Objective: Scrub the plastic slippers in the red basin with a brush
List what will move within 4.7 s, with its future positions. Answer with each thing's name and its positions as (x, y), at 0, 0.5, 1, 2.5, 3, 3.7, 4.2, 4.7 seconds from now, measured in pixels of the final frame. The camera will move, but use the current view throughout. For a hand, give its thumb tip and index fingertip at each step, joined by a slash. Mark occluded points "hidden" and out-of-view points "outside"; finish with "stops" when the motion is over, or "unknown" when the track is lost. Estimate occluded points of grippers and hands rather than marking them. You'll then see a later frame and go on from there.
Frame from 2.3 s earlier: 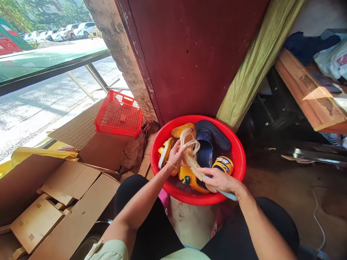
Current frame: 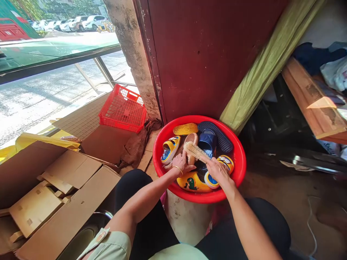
scrub brush with light blue handle: (203, 157) (203, 152) (214, 157) (225, 145) (200, 153) (209, 151) (205, 154) (203, 169)
beige strap sandal: (190, 146) (202, 145) (186, 143) stops
yellow clog with blue insole: (221, 169) (221, 169) (221, 169) (207, 155) (196, 143) (195, 150) (189, 150) (198, 148)
left hand: (196, 168)/(186, 152) (193, 168)/(192, 149) (185, 150)/(180, 145) (203, 156)/(204, 154) (188, 155)/(187, 149) (191, 154)/(189, 147) (186, 146)/(186, 147) (193, 152)/(190, 150)
right hand: (207, 166)/(201, 157) (206, 162)/(201, 152) (219, 167)/(215, 158) (216, 157)/(228, 143) (206, 167)/(200, 155) (210, 162)/(208, 152) (206, 167)/(204, 155) (202, 171)/(200, 160)

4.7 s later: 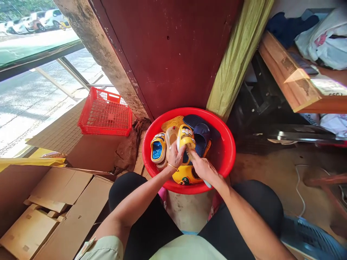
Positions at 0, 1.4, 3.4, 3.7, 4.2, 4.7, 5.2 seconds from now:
scrub brush with light blue handle: (195, 160) (201, 162) (180, 153) (209, 136) (217, 148) (213, 146) (214, 157)
yellow clog with blue insole: (185, 141) (169, 136) hidden (167, 140) (173, 134) (162, 137) (162, 137)
left hand: (183, 145)/(180, 143) (167, 135)/(166, 136) unknown
right hand: (194, 163)/(191, 152) (202, 165)/(195, 157) (189, 162)/(183, 152) (208, 148)/(207, 138) (217, 158)/(220, 144) (215, 154)/(215, 146) (215, 163)/(216, 155)

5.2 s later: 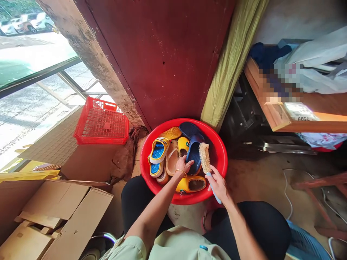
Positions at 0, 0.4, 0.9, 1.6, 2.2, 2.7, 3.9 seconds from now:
scrub brush with light blue handle: (208, 168) (194, 175) (192, 187) (210, 170) (198, 176) (181, 171) (188, 164)
navy blue slide slipper: (194, 154) (186, 158) (180, 156) (173, 154) (179, 161) (179, 165) (178, 170)
left hand: (193, 162)/(190, 160) (186, 169)/(185, 163) unknown
right hand: (208, 175)/(210, 166) (196, 178)/(194, 170) (193, 193)/(188, 181) (211, 182)/(209, 168) (197, 173)/(198, 165) (188, 183)/(183, 171) (188, 176)/(188, 164)

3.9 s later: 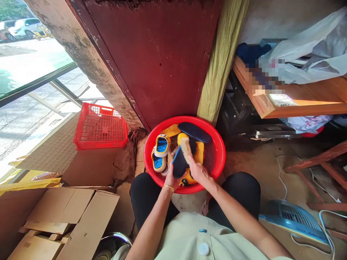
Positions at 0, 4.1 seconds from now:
navy blue slide slipper: (182, 160) (194, 145)
yellow slipper with green dinosaur: (188, 178) (189, 167)
left hand: (172, 163)/(178, 160) (186, 158)/(184, 157)
right hand: (190, 168)/(189, 157) (197, 171)/(193, 160)

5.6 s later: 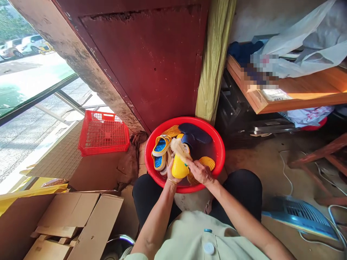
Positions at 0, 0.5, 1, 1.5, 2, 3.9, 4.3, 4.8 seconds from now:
scrub brush with light blue handle: (184, 155) (186, 156) (194, 150) (195, 144) (200, 160) (207, 150) (209, 149) (211, 149)
navy blue slide slipper: (187, 142) (187, 142) (187, 142) (187, 142) (187, 142) (187, 142) (187, 142) (196, 148)
yellow slipper with green dinosaur: (180, 164) (176, 161) (180, 162) (186, 165) (185, 163) hidden (180, 143) (180, 143)
left hand: (174, 160)/(183, 159) (168, 161)/(179, 159) (174, 160)/(183, 158) (182, 162)/(189, 160) (181, 161)/(189, 161) unknown
right hand: (190, 171)/(184, 162) (193, 167)/(188, 160) (198, 161)/(193, 154) (199, 155)/(195, 147) (206, 172)/(200, 164) (209, 158)/(209, 150) (210, 158)/(211, 151) (211, 158)/(212, 151)

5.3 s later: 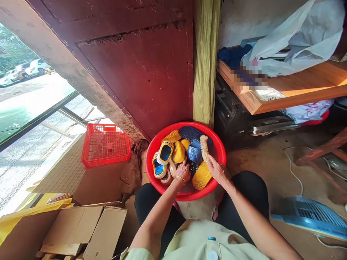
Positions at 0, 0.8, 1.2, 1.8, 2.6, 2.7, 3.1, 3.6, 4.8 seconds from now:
scrub brush with light blue handle: (206, 155) (205, 157) (205, 156) (215, 152) (202, 156) (200, 155) (203, 158) (186, 151) (189, 173)
yellow slipper with teal insole: (202, 176) (202, 176) (202, 173) (197, 168) (183, 159) (183, 159) (182, 161) (179, 163) (179, 159)
left hand: (189, 173)/(190, 168) (203, 179)/(200, 167) (205, 186)/(200, 170) (187, 171)/(189, 165) (175, 161)/(185, 163) (176, 161)/(186, 164) (174, 162)/(184, 163) (175, 162)/(182, 164) (177, 163)/(183, 161)
right hand: (209, 163)/(207, 155) (207, 165)/(203, 158) (206, 163)/(205, 155) (213, 160)/(216, 153) (205, 166)/(200, 162) (202, 165)/(199, 163) (203, 164)/(199, 158) (194, 160)/(188, 154) (194, 181)/(187, 172)

